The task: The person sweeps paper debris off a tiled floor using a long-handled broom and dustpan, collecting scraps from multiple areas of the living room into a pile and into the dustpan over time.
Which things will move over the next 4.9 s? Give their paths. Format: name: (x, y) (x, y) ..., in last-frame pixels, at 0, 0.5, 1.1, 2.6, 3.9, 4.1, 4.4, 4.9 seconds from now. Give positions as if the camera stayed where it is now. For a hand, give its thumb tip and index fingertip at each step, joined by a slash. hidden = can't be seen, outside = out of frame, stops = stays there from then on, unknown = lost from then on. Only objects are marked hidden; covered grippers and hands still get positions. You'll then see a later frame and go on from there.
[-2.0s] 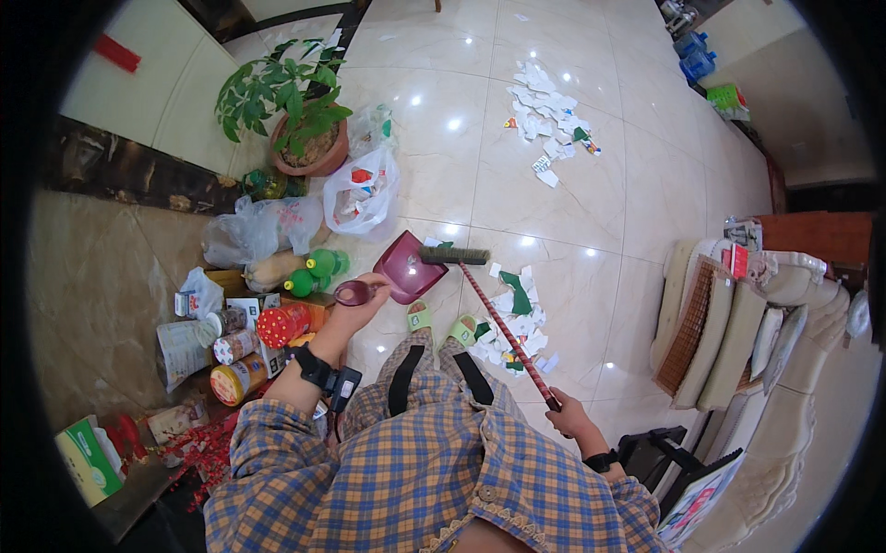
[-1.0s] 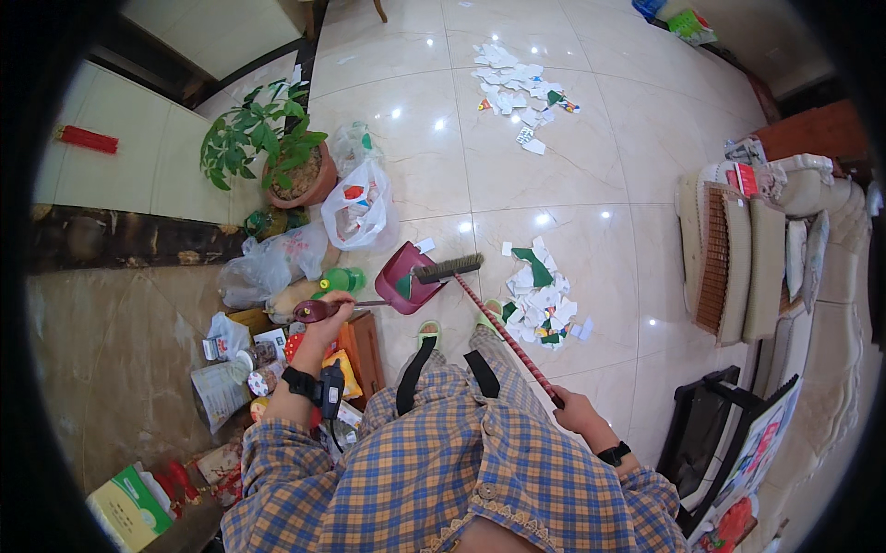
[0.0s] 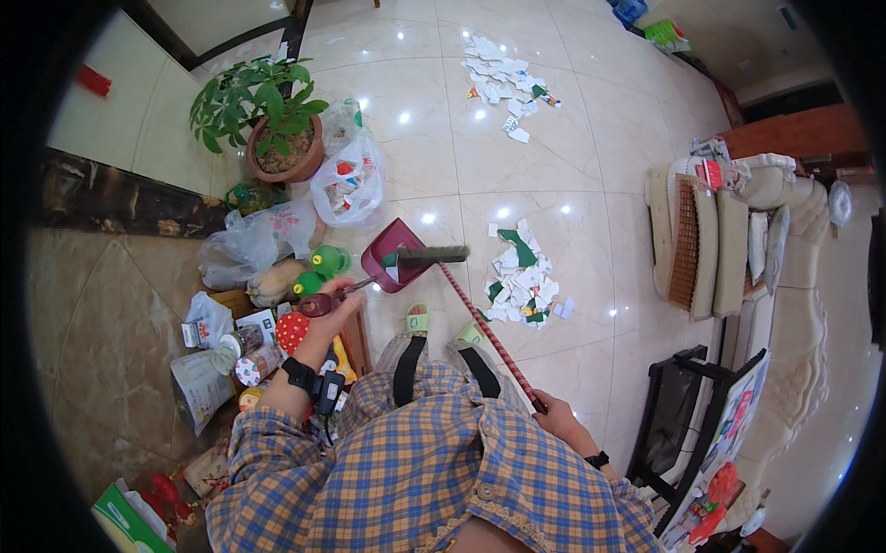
broom with red patterned handle: (483, 325) (511, 331) (562, 360) (535, 374) (540, 372) (560, 357) (563, 342) (526, 370)
maroon long-handled dustpan: (390, 259) (427, 265) (514, 286) (516, 299) (483, 296) stops
pile of white and green paper scraps: (522, 276) (522, 276) (522, 276) (509, 276) (493, 272) (488, 276) stops
left hand: (357, 298)/(351, 281) (350, 279)/(349, 279) (459, 280)/(454, 280) (495, 289)/(490, 291) (472, 303)/(465, 285) (474, 309)/(467, 291) (478, 317)/(473, 308) (480, 320)/(474, 312)
right hand: (535, 415)/(534, 391) (543, 416)/(538, 392) (554, 442)/(562, 423) (538, 453)/(542, 433) (563, 455)/(562, 432) (576, 447)/(578, 423) (569, 420)/(571, 398) (555, 457)/(553, 433)

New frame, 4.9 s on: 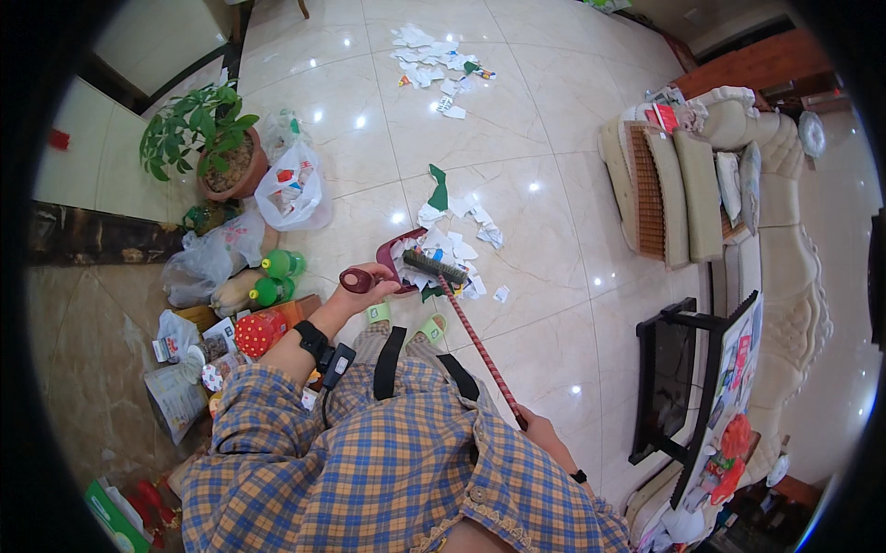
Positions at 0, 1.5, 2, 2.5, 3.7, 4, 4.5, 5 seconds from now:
broom with red patterned handle: (475, 340) (518, 338) (507, 310) (479, 257) (351, 128) (341, 135) (355, 140) (355, 142)
maroon long-handled dustpan: (397, 263) (396, 266) (362, 273) (241, 247) (217, 175) (217, 168) (204, 189) (201, 183)
pile of white and green paper scraps: (440, 257) (436, 259) (408, 255) (309, 210) (260, 173) (258, 171) (254, 193) (247, 190)
left hand: (397, 288)/(392, 281) (376, 272)/(373, 270) (269, 271)/(279, 279) (80, 328)/(108, 336) (90, 261)/(108, 271) (94, 243)/(109, 253) (106, 222)/(117, 234) (112, 190)/(124, 200)
right hand: (522, 431)/(517, 405) (538, 425)/(543, 401) (539, 397)/(542, 372) (533, 351)/(530, 323) (474, 146)/(447, 135) (484, 161)/(457, 148) (488, 161)/(464, 151) (493, 155)/(464, 149)

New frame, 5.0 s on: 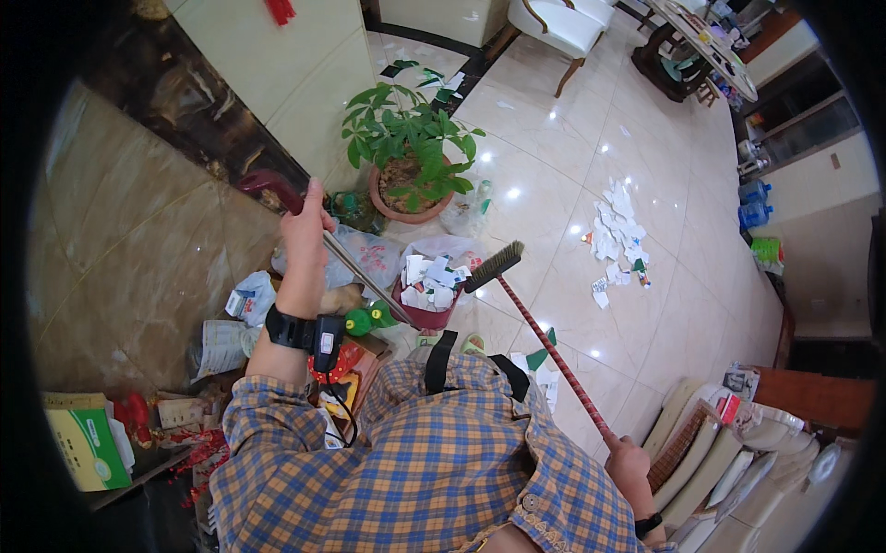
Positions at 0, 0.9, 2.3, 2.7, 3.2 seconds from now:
broom with red patterned handle: (548, 348) (561, 359) (570, 343) (566, 367) (575, 376)
maroon long-handled dustpan: (424, 300) (448, 291) (448, 302) (502, 278) (552, 230)
pile of white and green paper scraps: (432, 281) (442, 276) (450, 265) stops
left hand: (314, 182)/(321, 208) (440, 148)/(429, 174) (436, 148)/(424, 172) (490, 124)/(472, 150) (611, 270)/(595, 264)
right hand: (616, 455)/(606, 433) (638, 453)/(626, 437) (629, 453)/(629, 429) (575, 469)/(587, 448) (572, 457)/(582, 441)

